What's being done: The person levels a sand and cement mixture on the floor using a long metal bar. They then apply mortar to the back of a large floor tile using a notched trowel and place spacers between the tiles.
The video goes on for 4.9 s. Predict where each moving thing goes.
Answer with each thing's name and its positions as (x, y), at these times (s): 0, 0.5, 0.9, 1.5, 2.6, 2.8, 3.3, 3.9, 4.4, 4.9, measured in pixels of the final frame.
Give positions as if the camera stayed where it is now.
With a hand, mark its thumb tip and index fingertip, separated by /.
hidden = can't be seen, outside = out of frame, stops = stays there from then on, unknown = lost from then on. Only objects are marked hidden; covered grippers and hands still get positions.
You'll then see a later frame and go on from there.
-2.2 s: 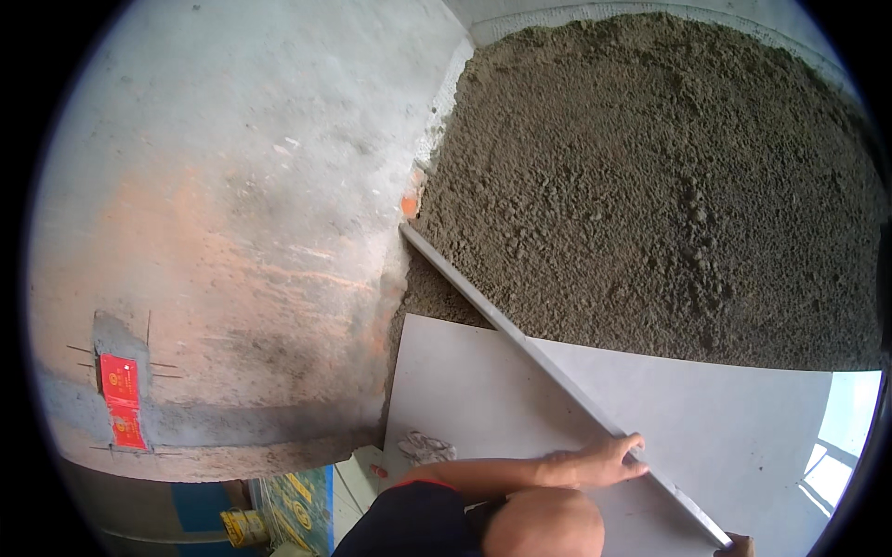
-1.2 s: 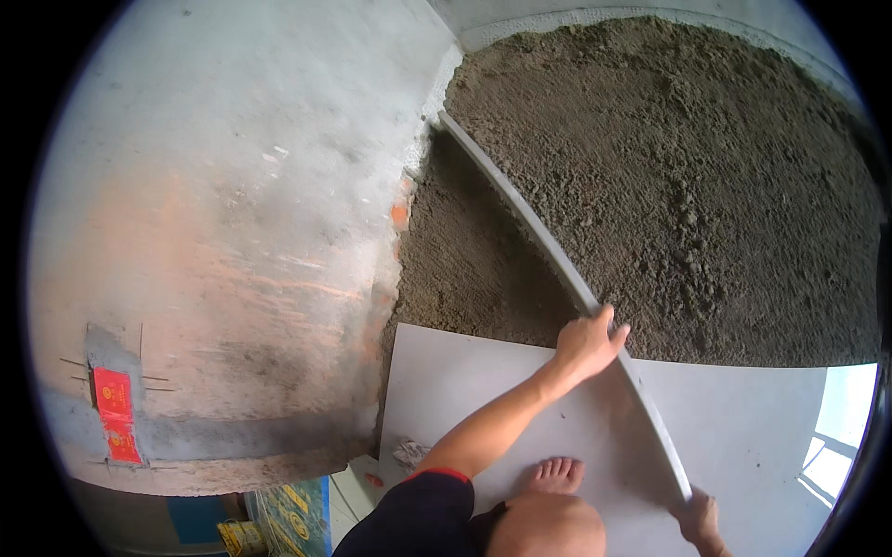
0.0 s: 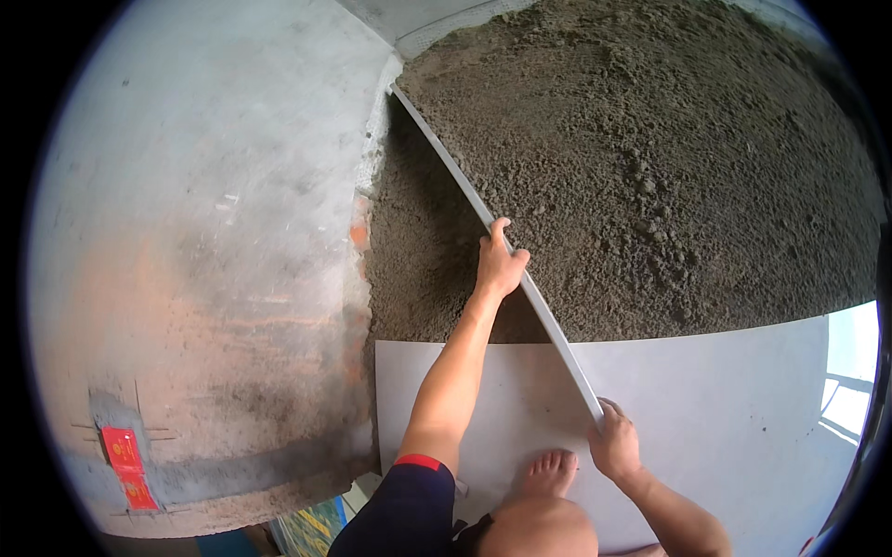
long metal screed bar: (496, 234) (604, 231) (722, 242) (715, 283) (821, 283) (818, 302) (824, 331) (853, 346) (867, 360) (873, 360)
left hand: (522, 253)/(504, 221) (634, 299)/(629, 256) (722, 325)/(735, 282) (733, 371)/(739, 323) (799, 351)/(809, 317) (794, 391)/(810, 357) (800, 412)/(816, 387) (719, 510)/(747, 493) (772, 391)/(785, 352) (744, 410)/(766, 377)
right hand: (595, 429)/(600, 406) (642, 489)/(651, 460) (639, 507)/(661, 479) (702, 523)/(714, 494) (733, 492)/(756, 461) (713, 523)/(738, 493) (727, 536)/(747, 509) (753, 514)/(778, 491) (789, 471)/(811, 448) (795, 484)/(808, 465)

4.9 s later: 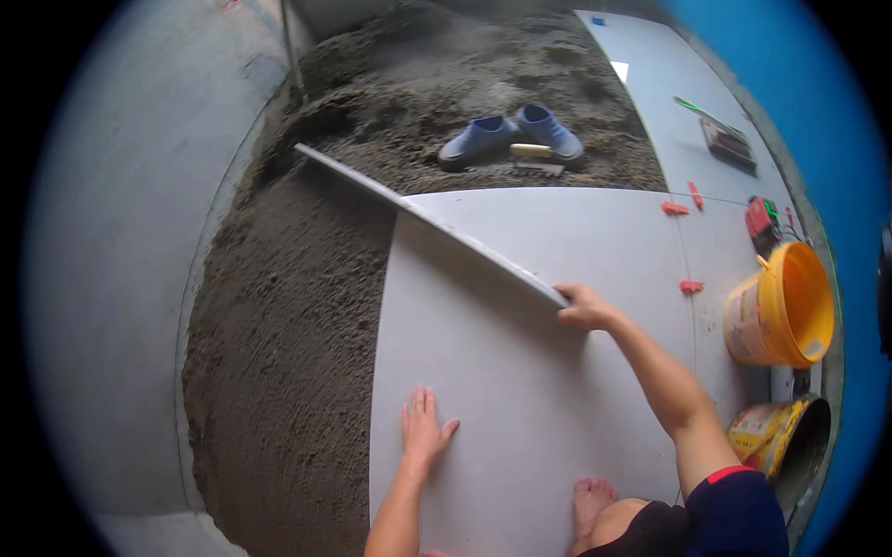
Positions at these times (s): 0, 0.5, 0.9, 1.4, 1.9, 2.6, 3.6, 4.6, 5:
long metal screed bar: (428, 220) (421, 243) (505, 229) (429, 181) (424, 220) (449, 245) (442, 256) (440, 234) (511, 161)
crumpled white rag: hidden hidden outside outside (336, 538) outside (346, 451) (324, 270) (452, 413)
left hand: (451, 419)/(426, 391) outside outside outside (368, 551)/(343, 546) outside (387, 457)/(360, 453) (337, 322)/(344, 293) (439, 443)/(461, 423)
right hand: (563, 315)/(549, 291) (600, 320)/(590, 304) (578, 266)/(577, 253) (580, 241)/(586, 230) (607, 337)/(624, 311) (643, 352)/(646, 340) (600, 353)/(602, 335) (545, 309)/(559, 302) (616, 295)/(631, 291)

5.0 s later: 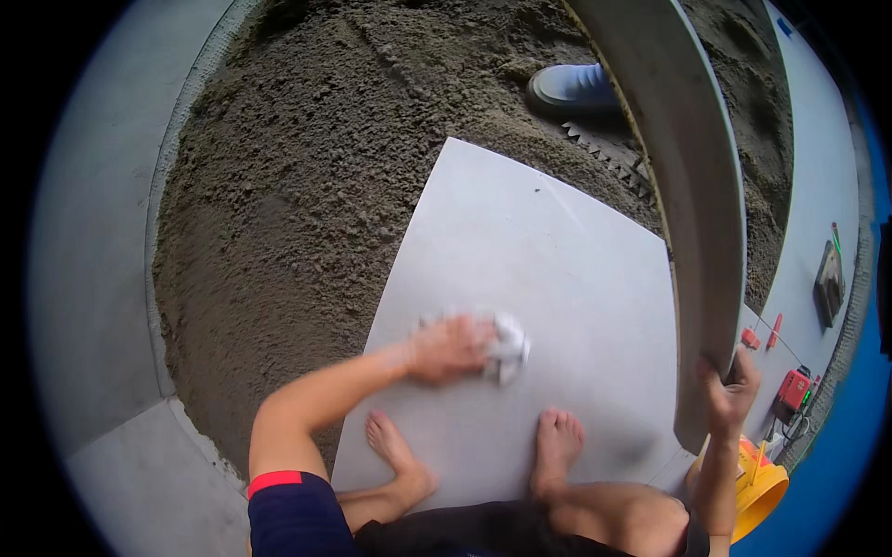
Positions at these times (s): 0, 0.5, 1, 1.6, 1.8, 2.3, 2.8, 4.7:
long metal screed bar: (690, 153) (662, 132) (537, 81) (465, 87) (418, 104) (370, 209) (407, 217) (446, 248)
crumpled white rag: (495, 345) (579, 304) (415, 132) (550, 331) (528, 323) (470, 283) (273, 236) (172, 228)
left hand: (465, 359)/(495, 350) (555, 326)/(581, 317) (416, 155)/(406, 126) (537, 340)/(546, 304) (513, 323)/(519, 286) (382, 267)/(395, 235) (215, 232)/(241, 214) (155, 248)/(165, 241)
right hand: (700, 357)/(708, 356) (694, 359)/(700, 355) (671, 332)/(668, 344) (483, 68)/(504, 117) (417, 89)/(453, 125) (409, 224)/(466, 221) (589, 299)/(629, 305) (735, 357)/(739, 365)

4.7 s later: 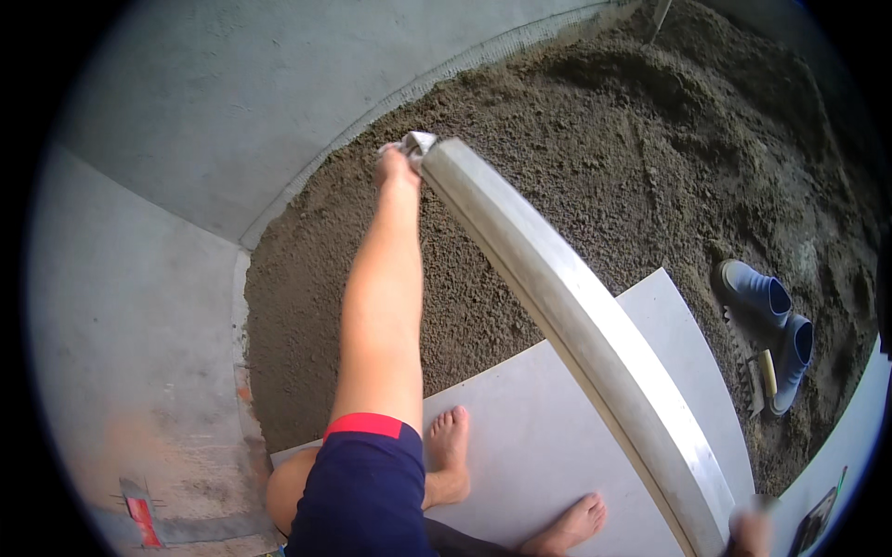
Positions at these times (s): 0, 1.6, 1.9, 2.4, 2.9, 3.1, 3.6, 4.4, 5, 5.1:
long metal screed bar: (592, 334) (722, 415) (832, 371) (801, 446) (800, 444) (792, 429) stops
crumpled white rag: (414, 146) (427, 177) (628, 262) (681, 466) (691, 467) stops
notched trowel with wooden handle: (757, 373) (757, 373) (757, 373) (757, 373) (757, 373) (757, 373) (787, 349) (531, 363) (378, 318) (372, 319)
left hand: (388, 145)/(396, 148) (410, 143)/(418, 149) (613, 277)/(615, 263) (640, 504)/(666, 487) (584, 428)/(609, 406) (491, 392)/(498, 388) (376, 475)/(392, 446) (363, 474)/(355, 471) (298, 466)/(291, 483) (294, 438)/(290, 453)
right hand: (742, 509)/(736, 525) (742, 490)/(724, 503) (836, 394)/(815, 406) (789, 480)/(765, 496) (780, 473)/(784, 481) (773, 394)/(785, 391) (782, 343)/(777, 354) (528, 368)/(538, 356) (424, 456)/(431, 458) (420, 455)/(427, 455)

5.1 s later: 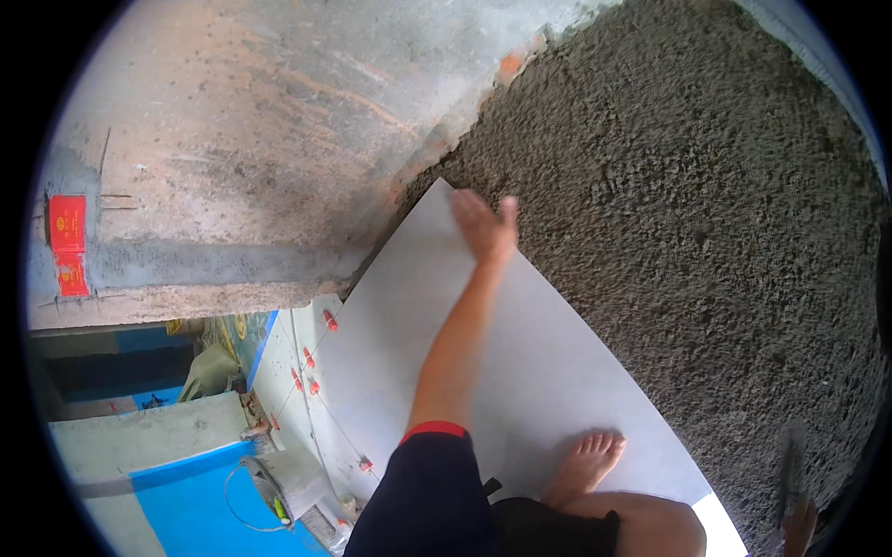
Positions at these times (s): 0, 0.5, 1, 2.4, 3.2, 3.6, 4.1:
notched trowel with wooden handle: (793, 480) (786, 437) (810, 474) (775, 479) (778, 513) (778, 526) (761, 545)
left hand: (510, 203)/(467, 195) (693, 434)/(699, 441) (716, 442)/(713, 438) (773, 484)/(765, 476) unknown
right hand: (619, 446)/(609, 431) (760, 491)/(778, 479) (793, 485)/(797, 474) (712, 547)/outside (758, 507)/(761, 519) (654, 549)/outside (652, 549)/outside

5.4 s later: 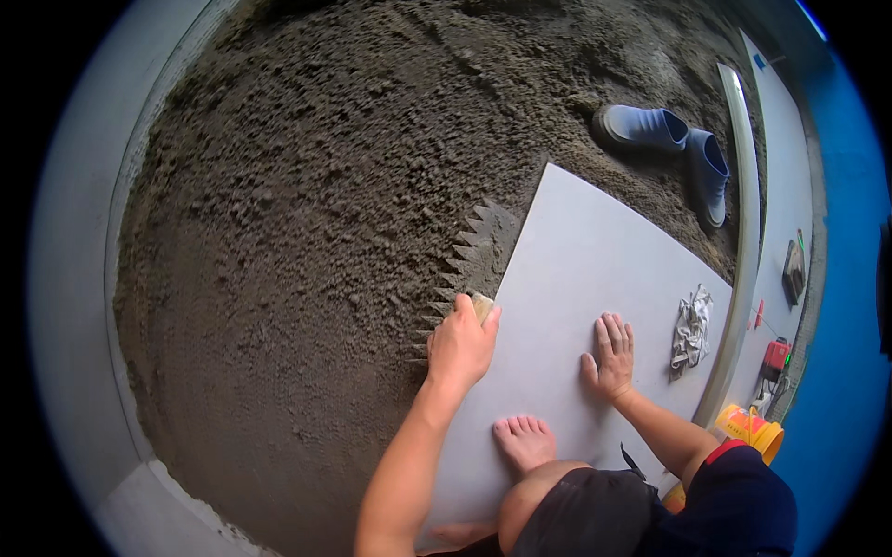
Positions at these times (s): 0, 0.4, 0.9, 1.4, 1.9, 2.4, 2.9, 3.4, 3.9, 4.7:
notched trowel with wooden handle: (471, 285) (432, 386) (401, 474) (385, 500) (378, 508) outside outside outside outside (392, 517)
left hand: (496, 311)/(468, 314) (460, 411)/(438, 407) (420, 499)/(401, 492) (397, 516)/(383, 508) (436, 555)/outside outside unknown
right hand: (588, 355)/(602, 320) (594, 344)/(607, 312) (599, 334)/(614, 301) (478, 356)/(468, 332) (385, 508)/(363, 496) outside outside outside outside/(373, 556) (410, 525)/(396, 514)

